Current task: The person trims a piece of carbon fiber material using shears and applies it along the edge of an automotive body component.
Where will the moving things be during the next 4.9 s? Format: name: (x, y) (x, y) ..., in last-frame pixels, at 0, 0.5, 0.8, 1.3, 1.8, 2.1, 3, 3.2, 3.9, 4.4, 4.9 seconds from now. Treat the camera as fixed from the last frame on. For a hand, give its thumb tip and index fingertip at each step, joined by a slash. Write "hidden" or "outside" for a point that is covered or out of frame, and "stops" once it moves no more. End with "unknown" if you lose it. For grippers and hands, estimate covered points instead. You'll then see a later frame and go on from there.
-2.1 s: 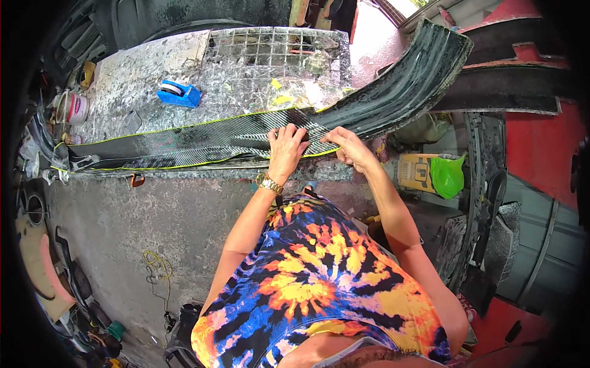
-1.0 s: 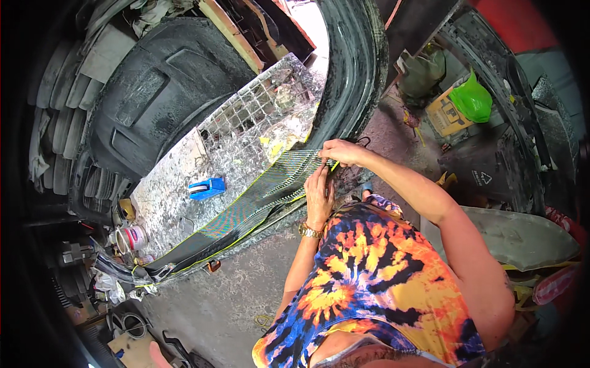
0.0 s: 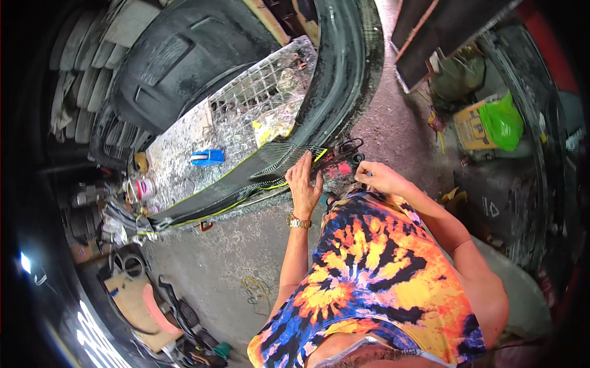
left hand: (321, 173)/(310, 151) (330, 168)/(316, 146) (331, 170)/(314, 149) (300, 233)/(318, 225) (266, 205)/(267, 196) (274, 183)/(273, 172) (291, 188)/(290, 177) (271, 190)/(268, 179) (283, 207)/(285, 205) (282, 180)/(296, 184) (283, 177)/(296, 180)
right hand: (356, 178)/(358, 179) (363, 176)/(365, 173) (359, 174)/(362, 170) (330, 222)/(329, 220) (322, 235)/(328, 230) (300, 186)/(304, 187) (288, 164)/(295, 169) (290, 172)/(292, 162) (299, 193)/(281, 178) (304, 191)/(283, 177) unknown

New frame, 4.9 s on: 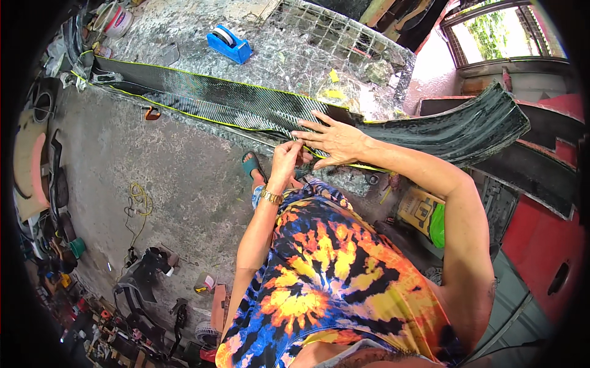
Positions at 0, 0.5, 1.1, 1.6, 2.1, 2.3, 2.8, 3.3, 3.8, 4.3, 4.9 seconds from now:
black-handled shears: (374, 169) (374, 169) (374, 169) (374, 169) (374, 169) (374, 169) (374, 169) (374, 169) (374, 169) (374, 169) (385, 179)
left hand: (300, 138)/(306, 150) (286, 151)/(293, 161) (300, 168)/(303, 177) (325, 135)/(329, 124) (334, 145)/(349, 135) (340, 148)/(352, 139) (348, 154)/(363, 143) (343, 151)/(357, 138) (317, 116)/(346, 81) (341, 121)/(370, 86) (257, 181)/(250, 184)

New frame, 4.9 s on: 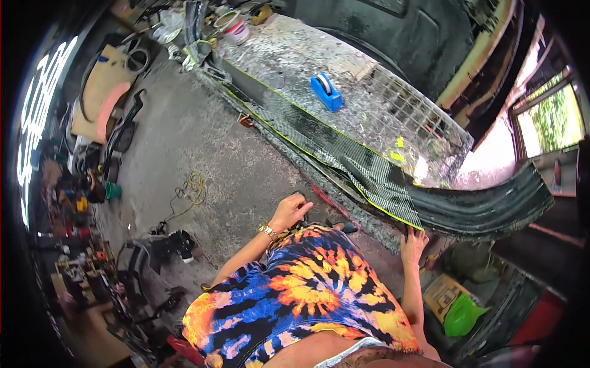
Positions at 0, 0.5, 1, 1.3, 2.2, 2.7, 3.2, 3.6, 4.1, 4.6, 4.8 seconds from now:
black-handled shears: (420, 240) (420, 247) (375, 206) (305, 130) (368, 96) stops
small triangular carbon fiber piece: (202, 52) (202, 52) (202, 52) (202, 52) (202, 52) (228, 20) (243, 16) (260, 23) (266, 45) (262, 54) (260, 47)
left hand: (314, 206)/(306, 207) (287, 213)/(284, 219) (290, 227)/(289, 232) (291, 225)/(292, 229) (244, 194)/(246, 197) (226, 119)/(227, 121) (236, 116)/(236, 119) (256, 62)/(264, 71) (271, 65)/(275, 68) (268, 72)/(272, 73) (273, 70)/(272, 72)
right hand: (404, 238)/(413, 226) (432, 259)/(439, 259) (360, 217)/(368, 222) (310, 141)/(319, 141) (371, 95)/(381, 96) (314, 63)/(329, 64) (301, 58)/(305, 61) (287, 47)/(288, 50) (292, 87)/(292, 89) (282, 70)/(291, 53) (297, 62)/(308, 53)

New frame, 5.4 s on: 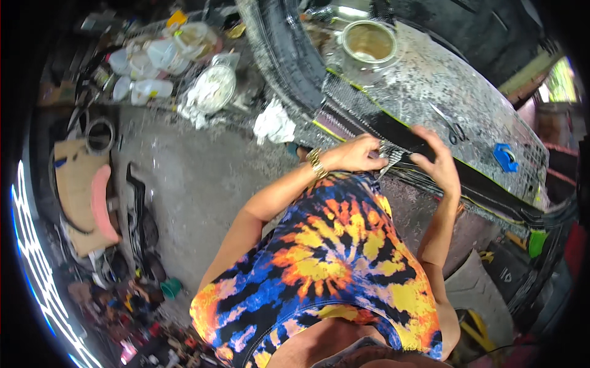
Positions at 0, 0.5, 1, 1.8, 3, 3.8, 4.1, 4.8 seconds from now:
small triangular carbon fiber piece: (391, 156) (359, 145) (342, 151) (348, 115) (337, 114) (338, 116) (325, 116) (335, 120)
left hand: (384, 164)/(380, 157) (361, 138)/(349, 139) (346, 132)/(340, 133) (341, 112)/(341, 98) (329, 110)/(333, 98) (324, 109)/(329, 98) (323, 108)/(328, 98) (333, 118)/(340, 108)
right hand: (412, 158)/(414, 130) (390, 158)/(394, 155) (373, 160)/(374, 158) (382, 127)/(383, 125) (366, 125)/(371, 115) (378, 132)/(386, 123) (346, 137)/(352, 116) (359, 139)/(373, 116)

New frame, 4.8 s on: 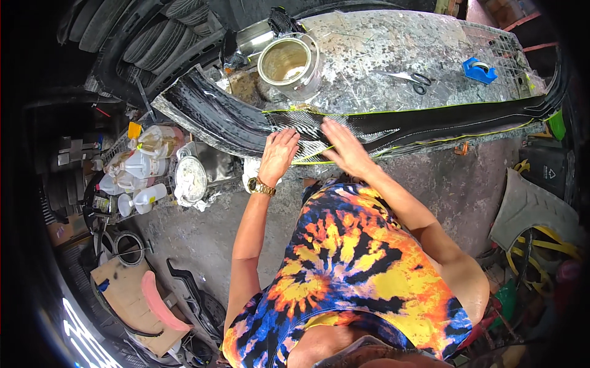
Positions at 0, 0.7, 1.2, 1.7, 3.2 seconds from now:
small triangular carbon fiber piece: (311, 140) (297, 146) (294, 146) (289, 147) (297, 130)
left hand: (297, 148)/(297, 135) (260, 159)/(260, 164) (276, 160)/(279, 167) (278, 162)/(271, 156) (287, 145)/(284, 134)
right hand: (325, 153)/(325, 126) (323, 154)/(316, 142) (316, 163)/(305, 148) (307, 150)/(301, 139) (317, 121)/(316, 111)

